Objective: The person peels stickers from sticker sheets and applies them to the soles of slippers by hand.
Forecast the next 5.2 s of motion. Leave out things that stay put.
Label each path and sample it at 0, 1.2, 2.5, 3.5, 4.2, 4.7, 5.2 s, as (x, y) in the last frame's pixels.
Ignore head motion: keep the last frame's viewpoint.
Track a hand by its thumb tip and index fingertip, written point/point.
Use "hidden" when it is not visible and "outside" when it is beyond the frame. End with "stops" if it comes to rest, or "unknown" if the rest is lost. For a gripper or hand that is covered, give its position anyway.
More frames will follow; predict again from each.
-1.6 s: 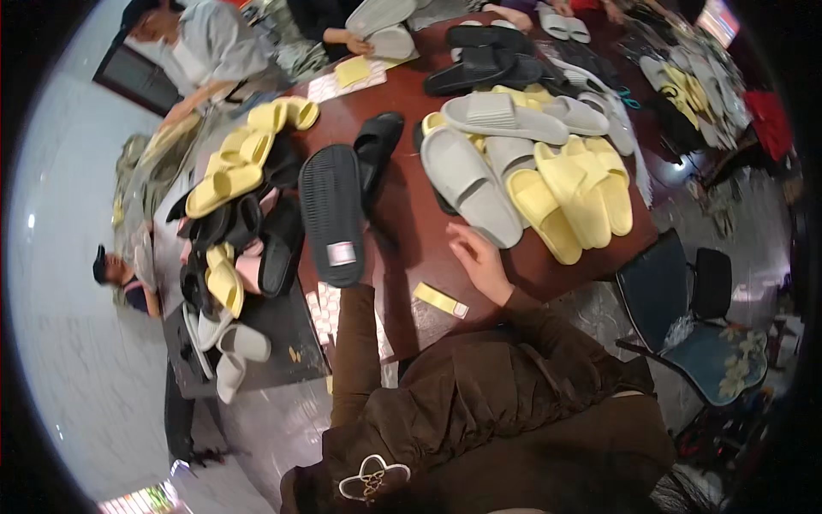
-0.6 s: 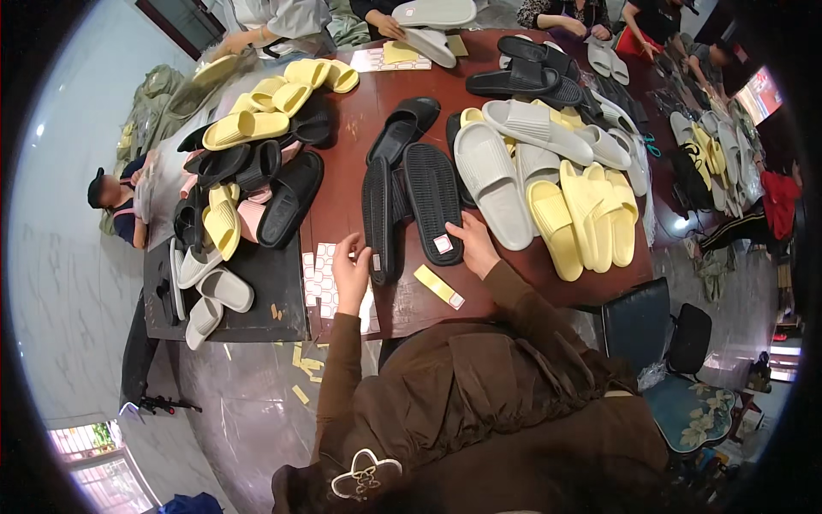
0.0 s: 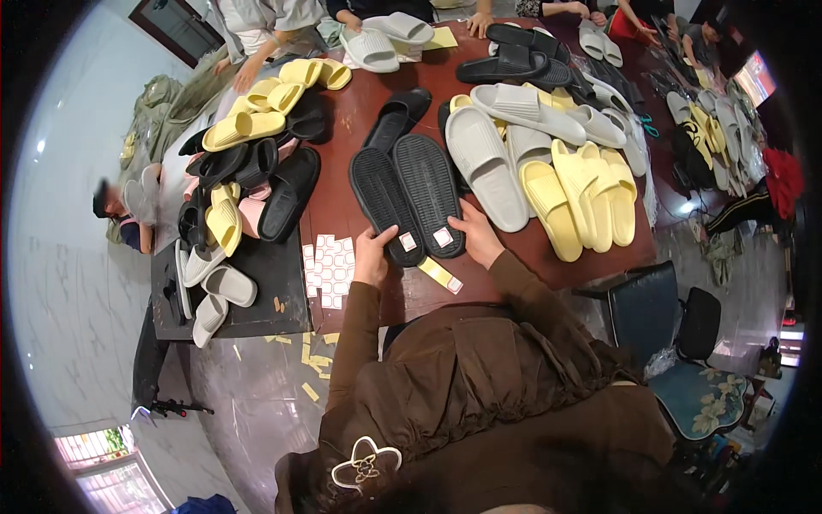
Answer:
black slipper: (428, 195) (341, 250) (207, 279) (172, 246) (172, 246) hidden hidden
black slipper: (384, 206) (310, 293) (194, 250) hidden hidden hidden hidden
white and red sticker sheets: (330, 270) (330, 270) (330, 270) (330, 270) (334, 274) (343, 276) (343, 297)
left hand: (394, 230)/(391, 218) (346, 327)/(349, 304) (240, 314)/(210, 312) (205, 310)/(198, 306) (340, 297)/(326, 268) (357, 292)/(329, 269) (355, 339)/(346, 328)
right hand: (450, 216)/(447, 197) (391, 281)/(372, 287) (240, 289)/(229, 264) (247, 313)/(228, 304) (372, 298)/(382, 271) (361, 271)/(357, 243) (334, 292)/(316, 280)

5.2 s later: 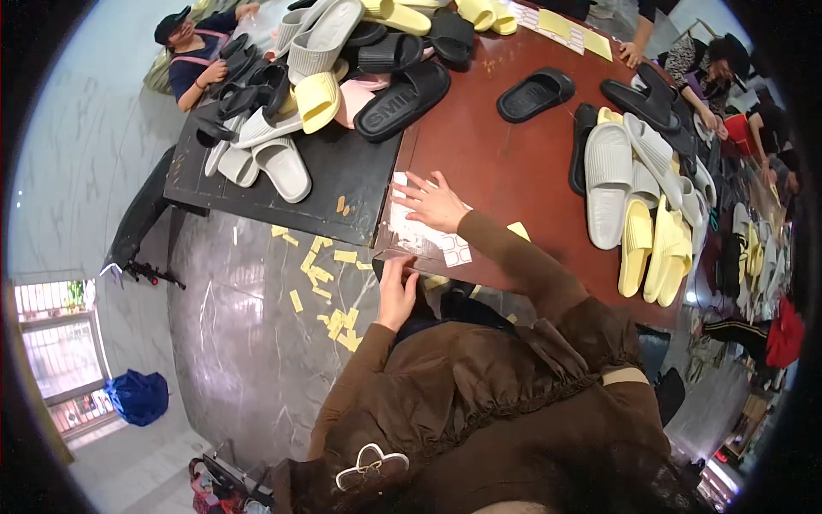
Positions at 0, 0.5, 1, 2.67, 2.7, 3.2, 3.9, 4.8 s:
white and red sticker sheets: (421, 226) (456, 224) (425, 225) (342, 192) stops
yellow slipper: (678, 257) (678, 257) (678, 257) (678, 257) (678, 257) (678, 257) (678, 257) (716, 259)
yellow slipper: (663, 251) (663, 251) (663, 251) (663, 251) (663, 251) (663, 251) (656, 239) (700, 257)
left hand: (415, 274)/(411, 259) (431, 242)/(423, 222) (408, 263)/(413, 272) (361, 185)/(360, 146) (368, 189)/(369, 149) (426, 232)/(421, 201) (417, 226)/(414, 200) (415, 223)/(414, 199)
right hand: (408, 216)/(395, 195) (464, 263)/(465, 232) (429, 233)/(430, 198) (464, 280)/(472, 262) (466, 280)/(474, 262) (597, 259)/(608, 249) (654, 240)/(657, 244) (717, 275)/(717, 262)

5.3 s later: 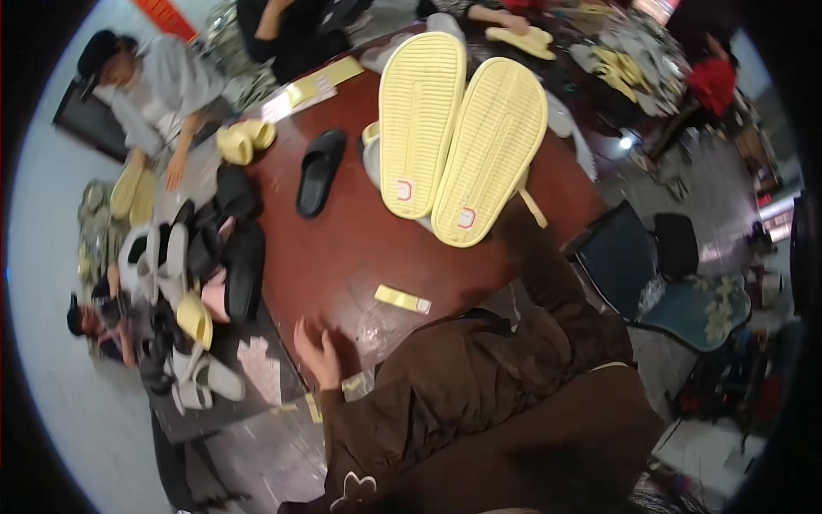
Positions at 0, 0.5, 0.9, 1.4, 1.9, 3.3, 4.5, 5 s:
yellow slipper: (419, 122) (334, 178) (336, 171) (305, 257) (233, 279) (208, 336) (205, 329) (226, 296)
yellow slipper: (491, 149) (409, 176) (414, 169) (362, 266) (300, 252) (260, 317) (255, 310) (280, 270)
small red-bordered sticker: (466, 218) (407, 246) (405, 249) (364, 283) (324, 316) (292, 371) hidden (287, 376)
left hand: (325, 334)/(303, 319) (351, 273)/(335, 252) (417, 275)/(403, 263) (356, 318)/(340, 288) (296, 337)/(277, 322) (291, 369)/(284, 370) (294, 363)/(287, 360) (285, 374)/(278, 377)
right hand: (490, 168)/(467, 165) (400, 178)/(378, 180) (397, 169)/(375, 167) (353, 239)/(338, 242) (290, 243)/(272, 255) (254, 307)/(237, 303) (260, 284)/(245, 304) (278, 261)/(268, 264)

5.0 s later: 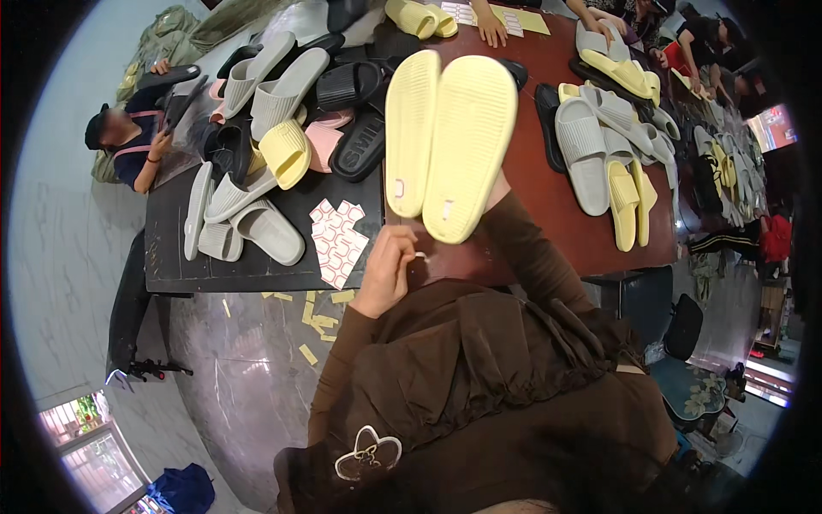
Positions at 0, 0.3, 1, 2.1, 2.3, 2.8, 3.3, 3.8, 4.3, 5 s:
yellow slipper: (411, 132) (421, 132) (404, 186) stops
yellow slipper: (470, 145) (484, 145) (459, 190) (489, 189) (489, 189) (489, 189) (489, 189) (440, 180) (472, 159) (458, 168)
small red-bordered sticker: (420, 256) (413, 250) (405, 270) hidden hidden hidden hidden hidden hidden hidden
left hand: (414, 252)/(411, 252) (406, 245)/(405, 245) (403, 264)/(400, 257) (495, 262)/(501, 260) (524, 275)/(533, 273) (494, 239)/(498, 228) (444, 245)/(443, 266) (362, 352)/(358, 326) (443, 243)/(439, 221) (456, 223)/(449, 209)
right hand: (470, 136)/(448, 132) (478, 142)/(461, 126) (449, 185)/(437, 183) (497, 268)/(491, 274) (510, 271)/(508, 281) (491, 255)/(490, 250) (461, 259)/(461, 249) (424, 219)/(450, 184) (482, 187)/(471, 176) (474, 212)/(467, 195)

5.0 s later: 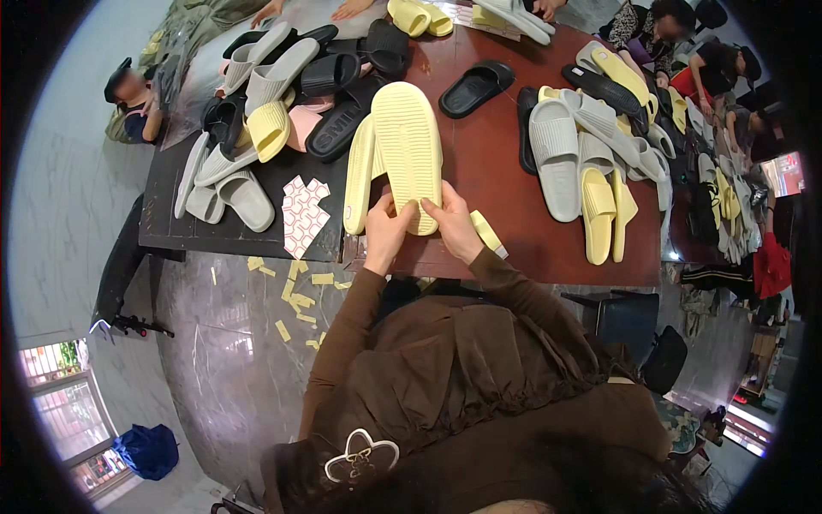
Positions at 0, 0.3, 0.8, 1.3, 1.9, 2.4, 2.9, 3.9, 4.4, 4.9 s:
yellow slipper: (408, 154) (409, 157) (403, 162) (411, 169) (430, 181) (414, 169) (422, 178) (438, 192) stops
yellow sticker backing strip: (488, 234) (488, 234) (488, 234) (488, 234) (488, 234) (488, 234) (488, 234) (485, 232) (486, 220) (433, 214)
small red-bordered sticker: (501, 252) (501, 252) (501, 252) (501, 252) (501, 252) (501, 252) (501, 252) (494, 240) (489, 233) (457, 224)
left hand: (408, 209)/(405, 195) (405, 205)/(402, 195) (408, 214)/(409, 200) (404, 216)/(409, 206) (415, 224)/(412, 217) (405, 208)/(404, 202) (408, 212)/(408, 207) (419, 221)/(413, 215) (421, 233)/(417, 208) (443, 223)/(444, 216)
right hand: (423, 198)/(420, 182) (421, 198)/(418, 180) (417, 204)/(413, 188) (432, 199)/(443, 175) (427, 220)/(430, 218) (413, 290)/(415, 286) (418, 223)/(422, 217) (491, 249)/(505, 236) (489, 231)/(496, 226) (472, 223)/(476, 219)

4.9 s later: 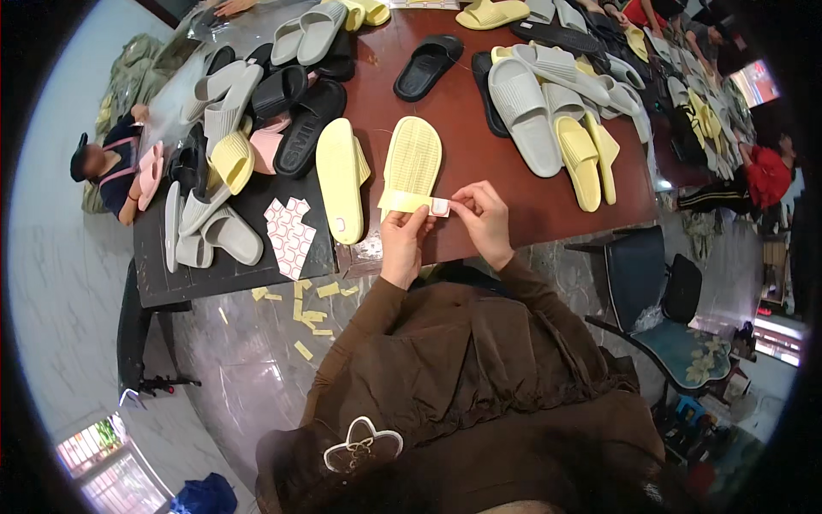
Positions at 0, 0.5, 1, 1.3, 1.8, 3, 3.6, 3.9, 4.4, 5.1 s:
yellow sticker backing strip: (414, 203) (401, 235) (383, 246) (364, 261) (356, 298) (357, 298) (364, 286) (371, 279) (389, 272) hidden
small red-bordered sticker: (439, 207) hidden hidden hidden (367, 280) (350, 292) (347, 267) (360, 263) hidden hidden
left hand: (426, 209)/(425, 202) (421, 233)/(418, 225) (405, 242)/(404, 234) (382, 261)/(380, 250) (303, 321)/(371, 276) (363, 295)/(359, 278) (358, 277)/(356, 269) (364, 268)/(365, 264) (383, 266)/(384, 260) (367, 265)/(380, 272)
right hand: (455, 202)/(458, 197) (433, 228)/(434, 222) (413, 237)/(410, 234) (391, 250)/(388, 243) (387, 279)/(375, 267) (367, 265)/(350, 258) (360, 258)/(359, 241) (373, 270)/(374, 263) (400, 253)/(402, 251) (405, 253)/(405, 250)

